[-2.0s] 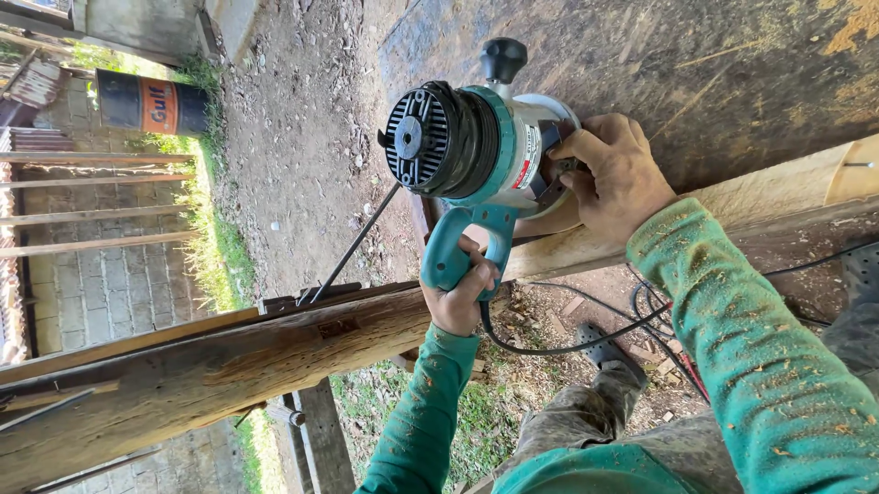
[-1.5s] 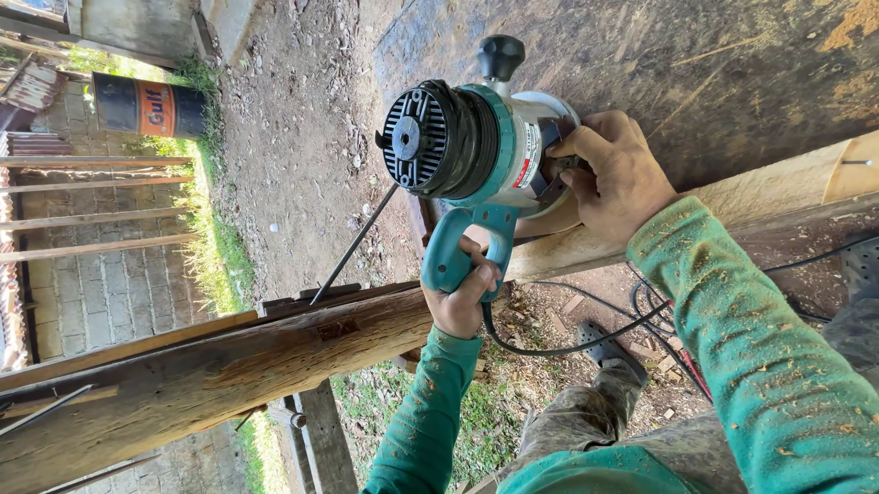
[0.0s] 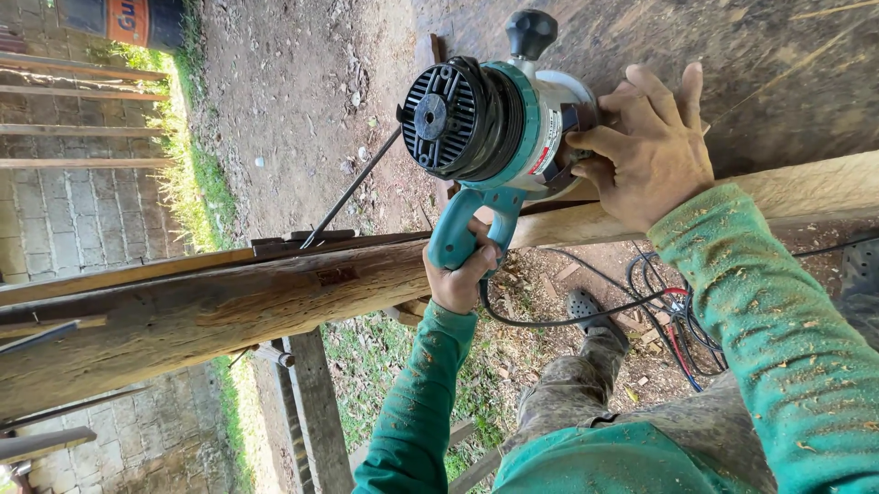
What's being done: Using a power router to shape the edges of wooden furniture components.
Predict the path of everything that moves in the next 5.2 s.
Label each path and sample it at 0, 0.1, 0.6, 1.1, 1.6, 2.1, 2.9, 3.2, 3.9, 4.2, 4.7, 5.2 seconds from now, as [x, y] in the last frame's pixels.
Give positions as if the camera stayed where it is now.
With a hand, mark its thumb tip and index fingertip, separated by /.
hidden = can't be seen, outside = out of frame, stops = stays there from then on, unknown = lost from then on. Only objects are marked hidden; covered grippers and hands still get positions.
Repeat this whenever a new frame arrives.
teal power router: [494, 128] [496, 128] [490, 142] [484, 151] [476, 161] [470, 161] [470, 167] [468, 172] [466, 167] [470, 167] [465, 178] [456, 193]
curved wooden furniture leg: [604, 162] [613, 160] [671, 129] [673, 116] [670, 118] [677, 119] [681, 125] [690, 120] [674, 110] [681, 111] [693, 108] [680, 108]
left hand: [487, 252]/[482, 226] [489, 252]/[483, 228] [487, 263]/[480, 237] [483, 268]/[477, 243] [482, 272]/[470, 244] [485, 274]/[473, 252] [487, 282]/[471, 260] [484, 285]/[470, 263] [481, 285]/[466, 256] [481, 287]/[467, 262] [476, 292]/[464, 268] [469, 302]/[458, 281]
right hand: [590, 162]/[582, 144] [588, 166]/[581, 145] [579, 170]/[576, 152] [572, 179]/[567, 154] [567, 182]/[561, 158] [559, 178]/[560, 110] [558, 181]/[564, 118] [559, 189]/[564, 119] [573, 180]/[570, 119] [587, 170]/[575, 119] [592, 169]/[571, 126] [588, 161]/[575, 126]

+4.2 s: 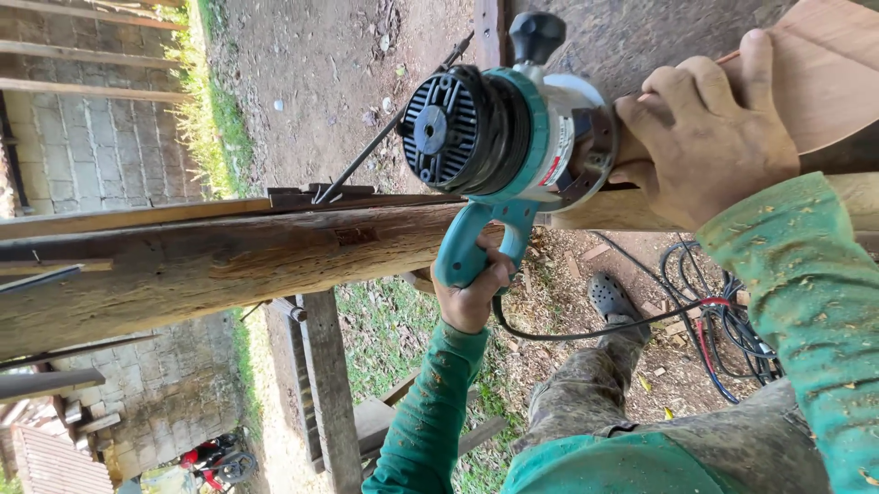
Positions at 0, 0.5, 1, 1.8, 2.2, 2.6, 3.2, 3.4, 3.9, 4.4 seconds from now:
teal power router: [503, 139] [495, 150] [484, 167] [472, 188] [460, 230] [434, 256] [412, 175] [459, 79] outside outside
curved wooden furniture leg: [762, 99] [777, 97] [761, 95] [746, 102] [694, 111] [717, 37] [695, 42] [679, 55] [652, 111] [668, 117]
left hand: [499, 273]/[487, 244] [493, 277]/[483, 250] [484, 287]/[475, 264] [476, 302]/[462, 269] [459, 350]/[450, 325] [445, 379]/[441, 354] [425, 298]/[420, 297] [482, 226]/[460, 217] [583, 116]/[547, 106] [598, 146]/[589, 119]
right hand: [635, 156]/[632, 95] [641, 155]/[626, 104] [638, 146]/[630, 103] [639, 147]/[628, 101] [620, 169]/[603, 107] [661, 68]/outside [679, 118]/[757, 49] [654, 161]/[710, 108] [642, 177]/[713, 63] [637, 160]/[739, 48]

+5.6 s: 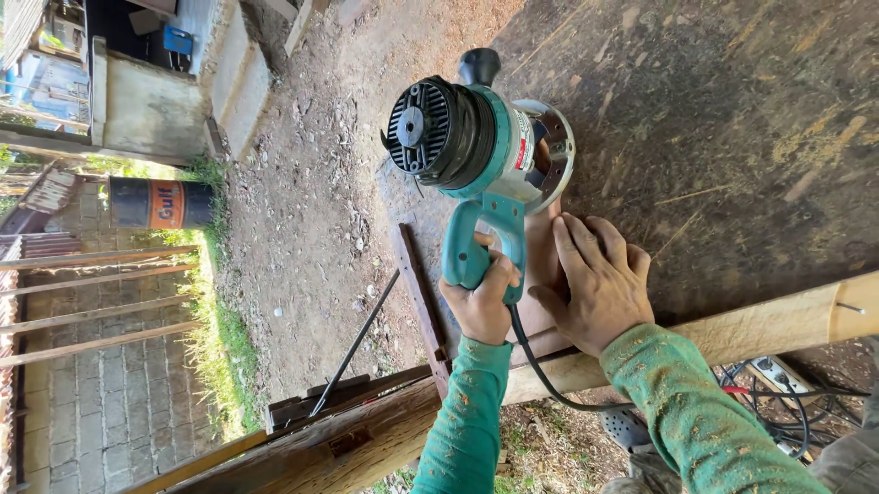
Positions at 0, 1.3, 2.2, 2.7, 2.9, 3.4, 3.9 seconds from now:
teal power router: [475, 145] [488, 116] [486, 122] [480, 142] [482, 151] [489, 166] [490, 193]
curved wooden furniture leg: [543, 247] [544, 242] [544, 245] [545, 248] [545, 251] [551, 251] [556, 263]
left hand: [505, 259]/[492, 243] [508, 231]/[502, 217] [506, 238]/[496, 223] [506, 257]/[497, 241] [511, 267]/[499, 251] [513, 284]/[503, 267] [516, 303]/[504, 288]
right hand: [539, 295]/[559, 221] [540, 297]/[559, 225] [540, 302]/[559, 229] [539, 299]/[560, 224] [539, 297]/[562, 223] [542, 302]/[570, 217] [542, 304]/[580, 211]

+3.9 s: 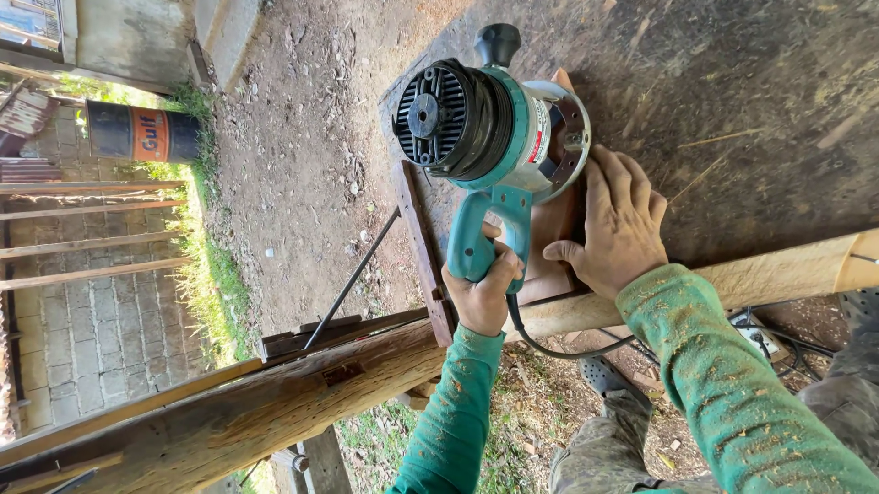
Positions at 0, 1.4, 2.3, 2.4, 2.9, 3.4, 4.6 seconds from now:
teal power router: [489, 134] [485, 179] [473, 200] [470, 204] [462, 220] [457, 239] [456, 264]
curved wooden furniture leg: [556, 213] [558, 216] [566, 193] [564, 193] [556, 191] [550, 189] [539, 179]
left hand: [511, 254]/[499, 238] [509, 289]/[495, 274] [507, 312]/[489, 289] [507, 315]/[488, 290] [507, 326]/[488, 302] [511, 339]/[492, 316] [516, 355]/[508, 342]
right hand: [539, 255]/[585, 157] [549, 253]/[580, 139] [575, 244]/[568, 156] [574, 242]/[568, 157] [574, 236]/[566, 156] [570, 227]/[560, 147] [560, 215]/[545, 135]

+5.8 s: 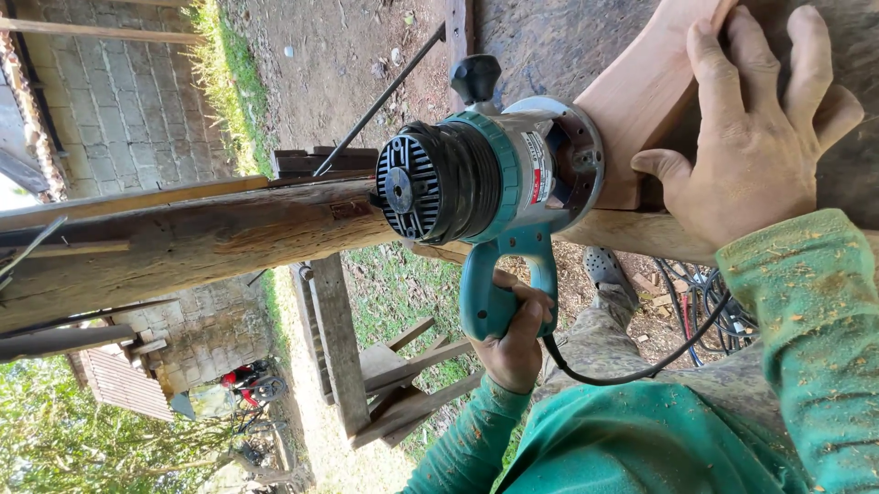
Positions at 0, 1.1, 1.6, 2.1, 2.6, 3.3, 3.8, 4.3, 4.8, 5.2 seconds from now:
teal power router: [483, 178] [373, 127] [365, 140] [326, 130] [325, 129] [393, 160] [370, 150] [398, 135] [447, 131] [465, 135]
curved wooden furniture leg: [651, 80] [549, 144] [605, 144] [600, 208] [676, 191] [557, 225] [539, 208] [517, 210] [509, 225] [512, 232]
left hand: [535, 306]/[514, 281] [400, 213]/[377, 172] [381, 218]/[374, 177] [353, 205]/[347, 168] [346, 202]/[346, 172] [402, 207]/[378, 154] [391, 213]/[383, 169] [434, 247]/[412, 231] [445, 249]/[434, 236] [459, 260]/[449, 243]
right hand: [652, 151]/[698, 30] [570, 200]/[578, 113] [551, 223]/[637, 175] [648, 314]/[700, 250] [878, 194]/[848, 152] [606, 207]/[602, 183] [597, 235]/[626, 185] [565, 211]/[609, 155] [542, 207]/[562, 155] [543, 211]/[554, 158]

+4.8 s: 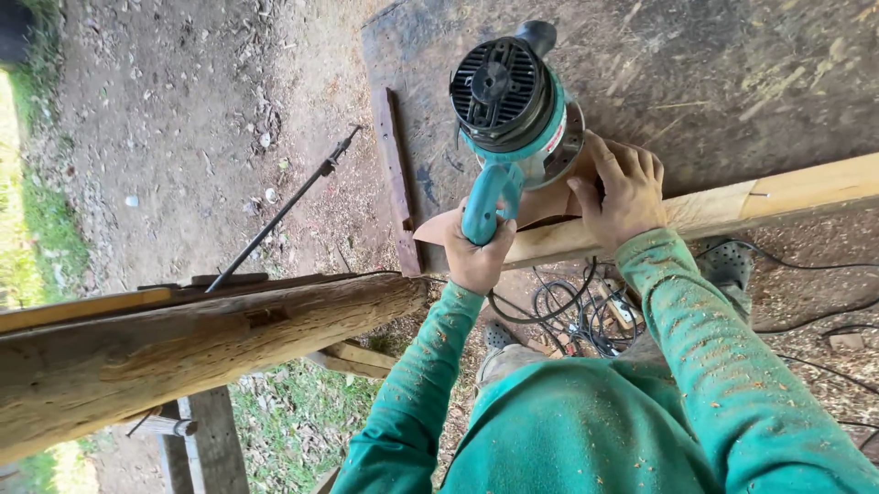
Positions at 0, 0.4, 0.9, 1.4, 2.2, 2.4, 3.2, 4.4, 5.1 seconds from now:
teal power router: [514, 121] [515, 131] [518, 134] [526, 134] [543, 130] [545, 131] [544, 135] [514, 148] [501, 161]
curved wooden furniture leg: [547, 200] [551, 206] [550, 214] [549, 223] [550, 228] [552, 229] [554, 228] [551, 227] [553, 221]
left hand: [512, 223]/[503, 212] [515, 238]/[508, 223] [507, 238]/[500, 223] [501, 240]/[497, 225] [503, 232]/[500, 216] [503, 232]/[500, 217] [500, 229]/[497, 214] [495, 246]/[490, 233] [492, 256]/[486, 242]
right hand: [568, 180]/[586, 130] [567, 185]/[579, 135] [572, 186]/[583, 152] [584, 178]/[594, 161] [592, 185]/[603, 172] [595, 186]/[604, 174] [599, 188]/[606, 178] [582, 194]/[587, 173] [575, 198]/[576, 172]

